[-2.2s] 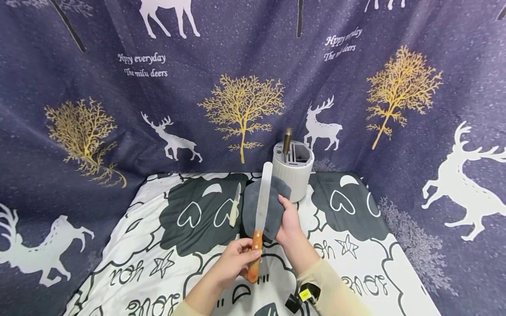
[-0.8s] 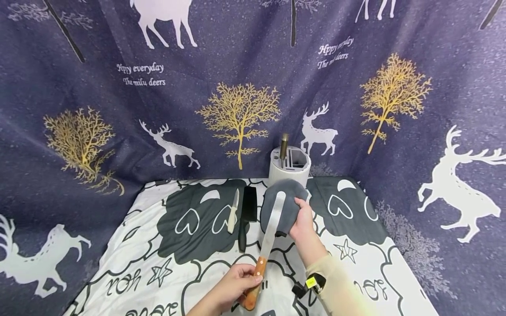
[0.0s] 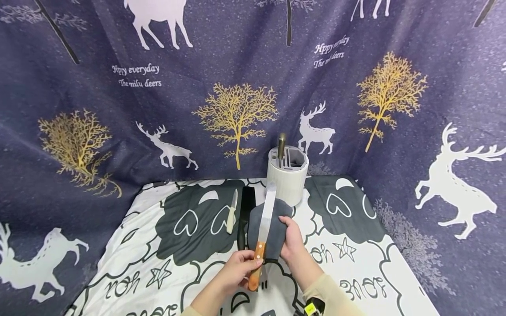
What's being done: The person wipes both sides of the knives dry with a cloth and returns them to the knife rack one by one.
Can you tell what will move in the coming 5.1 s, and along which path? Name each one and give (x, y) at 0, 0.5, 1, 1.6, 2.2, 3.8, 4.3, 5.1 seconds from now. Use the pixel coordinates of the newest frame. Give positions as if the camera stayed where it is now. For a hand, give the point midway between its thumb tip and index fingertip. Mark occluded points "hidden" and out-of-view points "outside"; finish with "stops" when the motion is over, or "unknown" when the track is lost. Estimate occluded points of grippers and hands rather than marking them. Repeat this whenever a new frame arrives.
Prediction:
long knife with orange wooden handle: (263, 237) (267, 247) (271, 249) (262, 237) (251, 231) (244, 198) (246, 218) (249, 252)
dark gray cloth: (270, 228) (281, 218) (287, 208) (271, 222) (283, 221) (242, 230) (247, 252) (253, 221)
left hand: (263, 262) (264, 278) (266, 282) (259, 265) (250, 253) (240, 236) unknown
right hand: (275, 217) (288, 204) (294, 197) (276, 211) (287, 206) (244, 246) (253, 269) (258, 234)

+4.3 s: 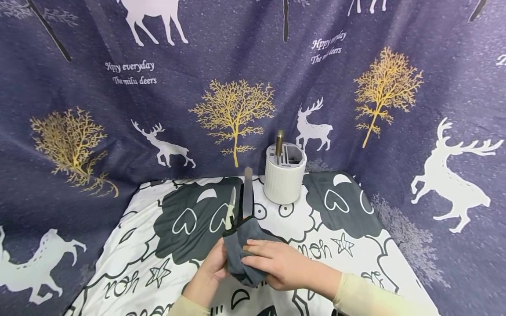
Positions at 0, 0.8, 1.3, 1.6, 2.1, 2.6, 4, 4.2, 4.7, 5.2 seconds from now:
long knife with orange wooden handle: (245, 216) (248, 250) (244, 230) (241, 220) (238, 204) (231, 198) (244, 200) (245, 199) (246, 198) (250, 202)
dark gray cloth: (247, 250) (252, 219) (245, 231) (245, 245) (251, 259) (277, 243) (254, 239) (254, 241) (254, 249) (258, 258)
right hand: (253, 267) (257, 231) (249, 247) (248, 262) (254, 279) (283, 225) (258, 220) (260, 222) (265, 232) (265, 236)

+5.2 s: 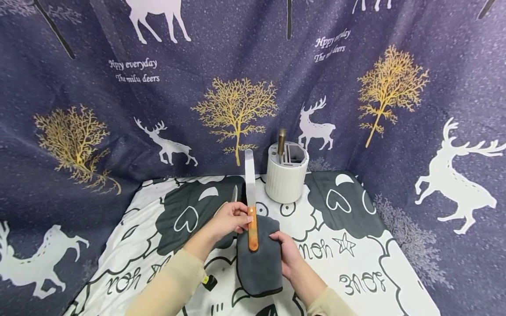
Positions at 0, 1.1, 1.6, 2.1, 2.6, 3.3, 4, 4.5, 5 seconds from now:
long knife with orange wooden handle: (251, 201) (252, 209) (243, 204) (242, 216) (249, 216) (255, 213) (255, 206) (267, 172) (279, 132)
dark gray cloth: (259, 256) (260, 254) (281, 268) (311, 243) (336, 221) (337, 232) (337, 231) stops
left hand: (251, 218) (251, 226) (244, 222) (243, 233) (247, 236) (250, 235) (245, 230) (241, 192) (252, 134)
right hand: (267, 235) (268, 235) (292, 248) unknown

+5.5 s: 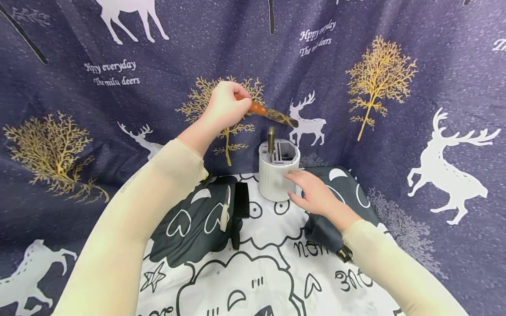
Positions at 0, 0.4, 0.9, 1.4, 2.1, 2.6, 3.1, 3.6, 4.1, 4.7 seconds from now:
long knife with orange wooden handle: (267, 112) (272, 109) (272, 112) (277, 113) (273, 124) (273, 142) (274, 146) (274, 146) (275, 135) (275, 135)
left hand: (247, 101) (261, 86) (273, 84) (279, 83) (276, 95) (277, 104) (277, 123) (278, 125) (267, 135) (219, 203)
right hand: (287, 184) (278, 174) (278, 174) (277, 174) (278, 175) (278, 175) (278, 175) (278, 175) (279, 173) (300, 204)

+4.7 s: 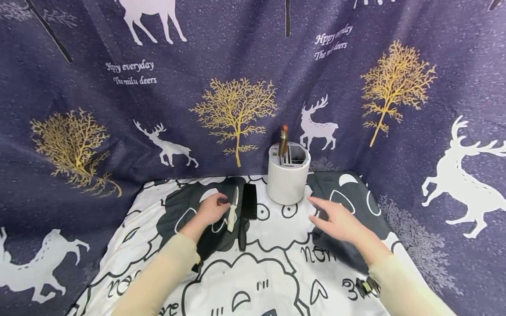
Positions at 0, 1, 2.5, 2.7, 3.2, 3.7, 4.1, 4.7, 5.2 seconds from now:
dark gray cloth: (338, 245) (338, 233) (340, 236) (339, 236) (351, 234) (304, 197) (248, 223) (249, 226) (260, 215)
small knife with cream handle: (233, 209) (232, 211) (229, 212) (229, 217) (235, 229) (250, 238) (253, 252) (253, 256) (258, 247)
left hand: (228, 203) (228, 219) (227, 222) (229, 223) (234, 237) (251, 246) (256, 244) (258, 248) (259, 254)
right hand: (309, 208) (326, 233) (325, 235) (328, 233) (357, 224) (309, 201) (252, 228) (252, 228) (262, 217)

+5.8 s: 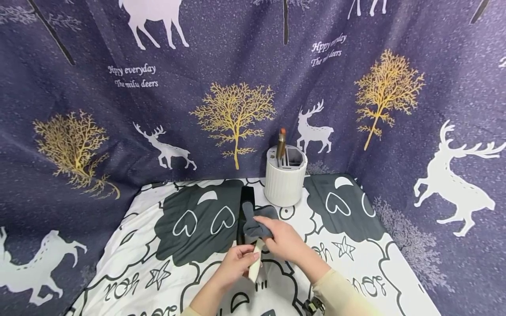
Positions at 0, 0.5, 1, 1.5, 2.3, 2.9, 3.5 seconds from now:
dark gray cloth: (259, 222) (277, 218) (281, 217) (254, 225) (260, 222) (266, 214) (282, 231)
right hand: (258, 226) (276, 206) (279, 207) (255, 231) (260, 232) (267, 220) (291, 212)

